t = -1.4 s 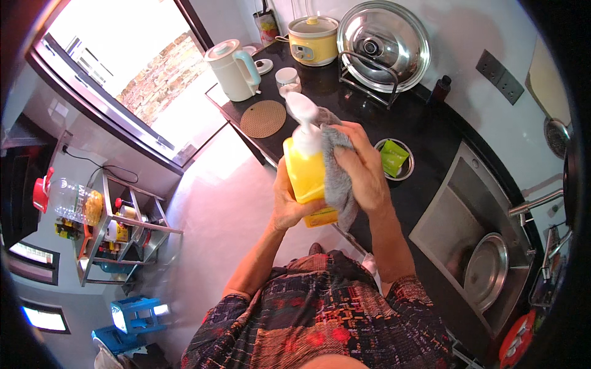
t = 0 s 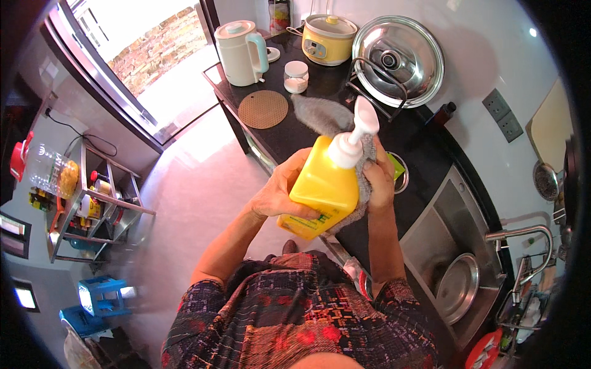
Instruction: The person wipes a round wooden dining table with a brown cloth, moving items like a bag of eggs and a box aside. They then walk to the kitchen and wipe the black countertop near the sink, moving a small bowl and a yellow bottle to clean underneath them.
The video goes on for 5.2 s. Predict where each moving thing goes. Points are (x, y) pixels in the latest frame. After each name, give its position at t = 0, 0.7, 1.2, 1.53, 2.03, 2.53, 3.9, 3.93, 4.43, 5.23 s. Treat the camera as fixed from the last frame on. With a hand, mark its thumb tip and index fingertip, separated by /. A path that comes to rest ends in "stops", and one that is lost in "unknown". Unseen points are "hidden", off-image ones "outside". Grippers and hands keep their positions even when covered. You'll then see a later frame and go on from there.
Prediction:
yellow pump bottle of dish soap: (323, 186) (317, 134) (333, 132) (375, 135) (459, 144) (465, 144) (477, 166) stops
grey cleaning cloth: (356, 152) (331, 196) (319, 222) (377, 222) (376, 218) (373, 215) (375, 217) (375, 218) (373, 220) (365, 218)
small steel bowl with green packet: (397, 172) (397, 172) (397, 172) (397, 172) (397, 172) (397, 172) (397, 172) (397, 172) (397, 172) (415, 159)
left hand: (318, 218)/(327, 153) (324, 158)/(306, 114) (339, 151)/(318, 114) (377, 156)/(361, 114) (457, 159)/(450, 126) (463, 156)/(458, 128) (469, 177)/(478, 150) (469, 177)/(477, 150) (463, 163)/(467, 138) (392, 157)/(388, 158)
right hand: (363, 165)/(353, 133) (350, 171)/(340, 155) (343, 195)/(321, 188) (368, 229)/(381, 215) (369, 230)/(380, 214) (366, 231)/(374, 217) (366, 231)/(373, 219) (367, 230)/(374, 218) (371, 230)/(376, 218) (360, 241)/(367, 220)

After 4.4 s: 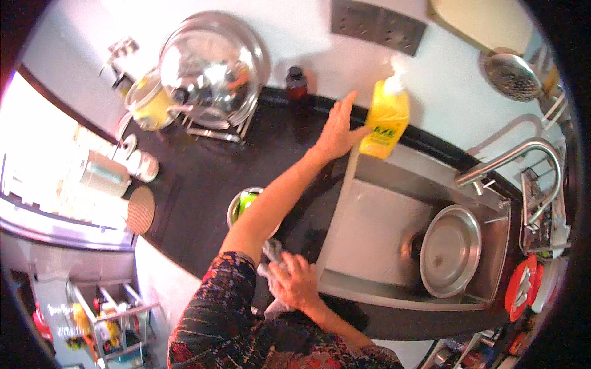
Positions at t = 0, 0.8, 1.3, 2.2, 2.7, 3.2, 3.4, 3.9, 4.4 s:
grey cleaning cloth: (272, 268) (267, 266) (281, 251) (269, 144) (202, 175) (237, 220) (291, 262) (157, 221) (239, 274)
small steel bowl with green packet: (248, 208) (284, 177) (330, 131) (331, 125) stops
round brown trivet mat: (140, 210) (140, 210) (140, 210) (140, 210) (140, 210) (140, 210) (146, 206) (152, 205) (140, 226)
left hand: (365, 130)/(351, 94) (269, 181)/(268, 181) (320, 135)/(315, 138) unknown
right hand: (277, 278)/(274, 264) (275, 289)/(266, 270) (283, 248)/(278, 228) (268, 131)/(272, 115) (205, 195)/(200, 180) (236, 231)/(237, 221) (290, 257)/(300, 246) (163, 235)/(158, 227) (245, 287)/(242, 278)

